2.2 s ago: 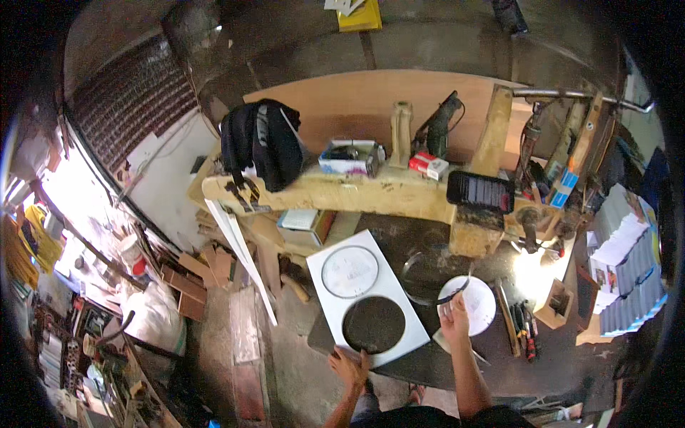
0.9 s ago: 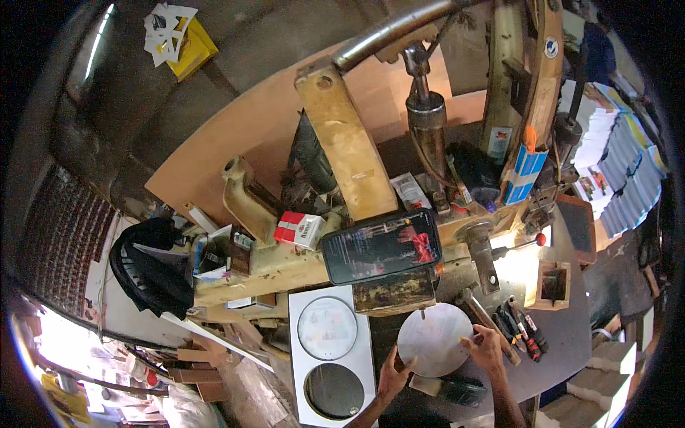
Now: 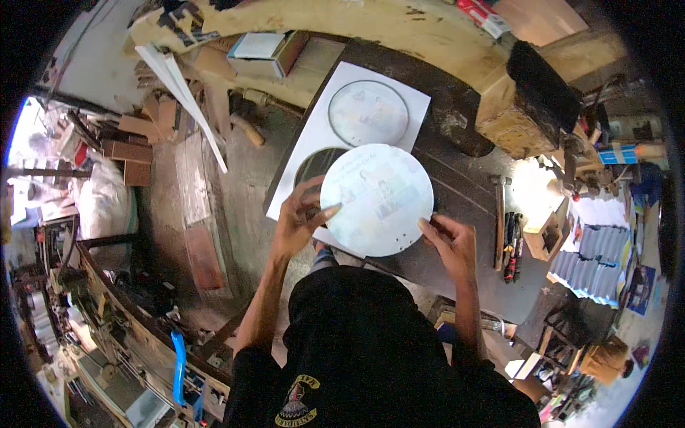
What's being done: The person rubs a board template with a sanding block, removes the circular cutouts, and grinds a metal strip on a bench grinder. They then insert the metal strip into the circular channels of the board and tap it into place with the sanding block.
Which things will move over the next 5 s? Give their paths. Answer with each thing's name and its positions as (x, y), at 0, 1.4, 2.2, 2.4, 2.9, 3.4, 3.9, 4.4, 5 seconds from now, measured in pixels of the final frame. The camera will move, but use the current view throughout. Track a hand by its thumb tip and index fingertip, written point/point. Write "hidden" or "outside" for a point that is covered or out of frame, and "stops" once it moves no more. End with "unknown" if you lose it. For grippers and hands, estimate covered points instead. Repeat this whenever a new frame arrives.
white printed circular cutout: (377, 200) (341, 188) (337, 187) (337, 187) (337, 186) (342, 193) stops
curved metal strip ring: (462, 122) (462, 122) (462, 122) (462, 122) (462, 122) (462, 122) (462, 122) (462, 122) (371, 171)
left hand: (335, 211)/(325, 178) (331, 182)/(324, 141) (325, 211)/(309, 169) (325, 217)/(311, 173) (325, 221)/(310, 179) (320, 221)/(307, 180) (328, 221)/(316, 179) (321, 224)/(311, 181) (288, 216)/(281, 203)
right hand: (423, 225)/(426, 221) (363, 218)/(370, 232) (347, 219)/(379, 186) (342, 223)/(375, 189) (346, 225)/(371, 187) (338, 229)/(363, 188) (348, 229)/(375, 188) (449, 152)/(458, 140) (399, 220)/(395, 215)

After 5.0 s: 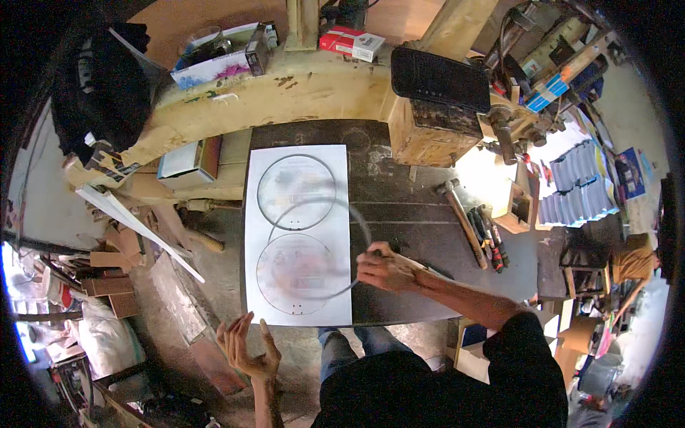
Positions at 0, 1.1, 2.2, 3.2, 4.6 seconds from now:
white rectangular board template: (298, 232) (293, 227) (315, 235) stops
curved metal strip ring: (319, 248) (316, 278) (316, 278) (322, 277) (322, 276)
black and cream sanding block: (426, 273) (426, 274) (440, 261) stops
left hand: (261, 323)/(251, 314) (256, 313)/(256, 311) (265, 327)/(264, 326) (281, 269)/(273, 268) (283, 309)/(273, 289)
right hand: (368, 276)/(361, 273) (403, 280)/(411, 248) (394, 241)/(400, 221) (353, 275)/(369, 260) (369, 276)/(374, 266)

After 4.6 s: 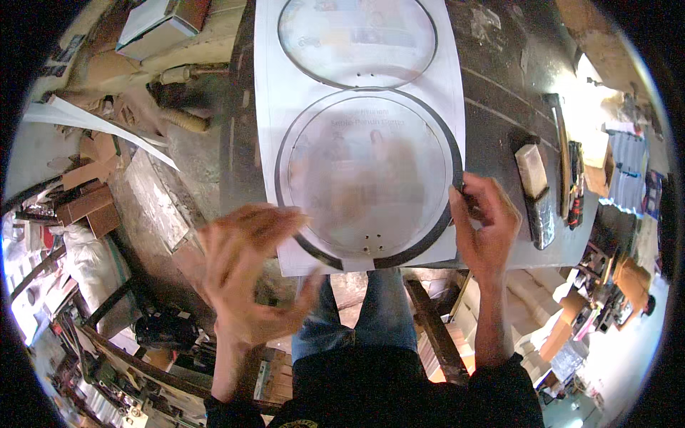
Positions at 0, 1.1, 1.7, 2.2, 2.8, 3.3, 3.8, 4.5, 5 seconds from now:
curved metal strip ring: (369, 178) (355, 166) (367, 175) (354, 169) (358, 175) (358, 176) (355, 176) (335, 162) (359, 168)
black and cream sanding block: (536, 195) (536, 195) (536, 195) (545, 237) (399, 281) (384, 281) (383, 284) (497, 262) (552, 218)
left hand: (303, 253)/(284, 212) (354, 236)/(374, 222) (365, 222)/(386, 210) (435, 153)/(460, 141) (446, 140)/(446, 134) (439, 151)/(448, 139) (438, 141)/(438, 139) (276, 134)/(260, 105) (279, 121)/(280, 117)
right hand: (456, 192)/(465, 178) (411, 265)/(401, 250) (528, 198)/(544, 171) (523, 251)/(547, 238) (389, 303)/(428, 272) (379, 304)/(416, 275) (379, 312)/(415, 277) (500, 311)/(529, 267) (555, 236)/(587, 196)

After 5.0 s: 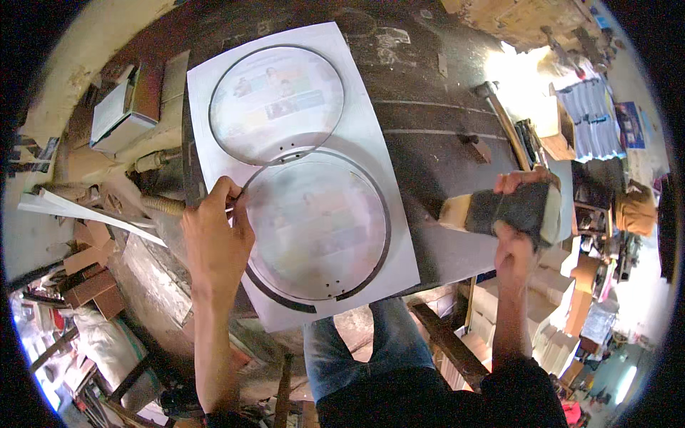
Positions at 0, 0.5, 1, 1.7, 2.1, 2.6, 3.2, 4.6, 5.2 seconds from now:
white rectangular board template: (294, 158) (294, 158) (294, 158) (294, 158) (294, 158) (305, 167) (290, 234) (230, 291) (230, 291)
curved metal strip ring: (312, 225) (315, 235) (322, 236) (330, 231) (332, 228) (329, 230) (329, 230) (283, 271) (276, 278)
black and cream sanding block: (501, 213) (453, 236) (413, 138) (195, 109) (182, 131) (330, 69) (343, 190) (122, 251) (114, 255)
left hand: (233, 203)/(232, 200) (234, 213)/(234, 211) (246, 226)/(249, 222) (248, 224)/(252, 217) (249, 224)/(250, 212) (296, 326)/(301, 321) (206, 310)/(199, 310) (234, 305)/(230, 297) (235, 297)/(235, 297)
right hand: (502, 231)/(529, 178) (480, 300)/(499, 220) (442, 168)/(452, 96) (251, 176)/(219, 100) (186, 192)/(157, 124) (370, 41)/(318, 20) (385, 137)/(369, 93) (139, 253)/(118, 203) (122, 263)/(111, 228)

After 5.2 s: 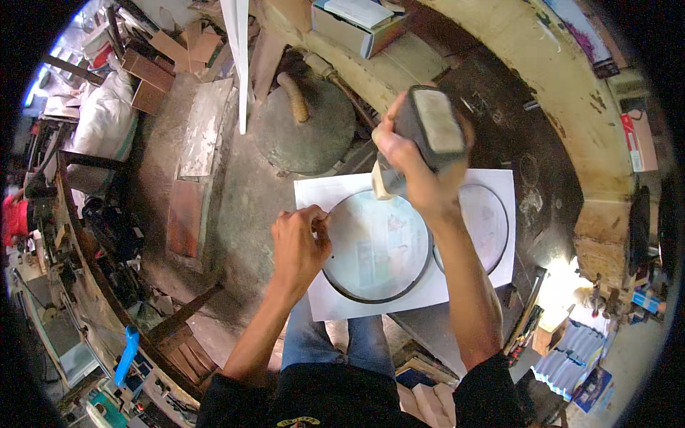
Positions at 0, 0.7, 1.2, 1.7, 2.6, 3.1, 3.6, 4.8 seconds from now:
white rectangular board template: (417, 240) (410, 244) (390, 238) (401, 247) (383, 240) (404, 226) (421, 223) (452, 230)
curved metal strip ring: (376, 246) (390, 233) stops
black and cream sanding block: (420, 139) (396, 156) (385, 168) (337, 174) (336, 230) (368, 192) (414, 149) (581, 289)
left hand: (324, 223)/(324, 223) (310, 266)/(311, 274) (311, 235)/(302, 234) (320, 236)/(306, 219) (324, 274)/(315, 268) (331, 271)/(326, 268) (330, 271)/(323, 273) (325, 260)/(316, 261)
right hand: (389, 136)/(399, 108) (362, 160)/(367, 135) (348, 197)/(352, 167) (299, 202)/(297, 171) (336, 260)/(353, 195) (375, 181)/(374, 150) (417, 141)/(417, 104) (538, 273)/(547, 240)

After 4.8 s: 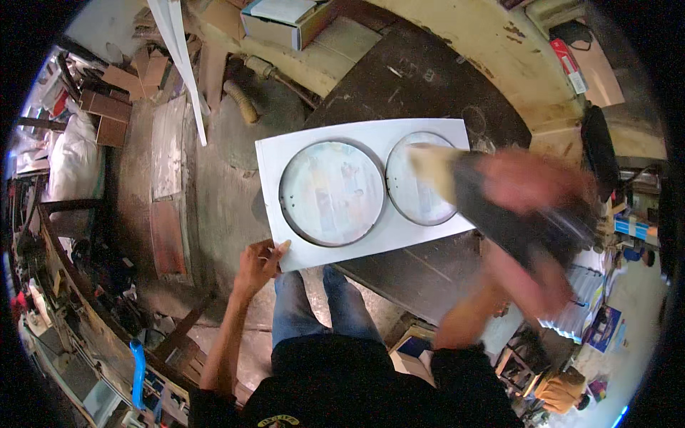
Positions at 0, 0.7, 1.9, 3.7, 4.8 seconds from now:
white rectangular board template: (380, 187) (390, 170) (371, 132) (359, 164) (368, 209)
black and cream sanding block: (503, 203) (510, 241) (512, 193) (499, 277) (460, 289)
left hand: (285, 243)/(280, 248) (324, 259)/(313, 265) (328, 242)/(310, 243) (248, 129)/(242, 124) (262, 234)/(251, 242)
right hand: (443, 197)/(447, 166) (474, 250)/(474, 231) (509, 171)/(511, 163) (511, 289)/(525, 265) (464, 286)/(482, 266)

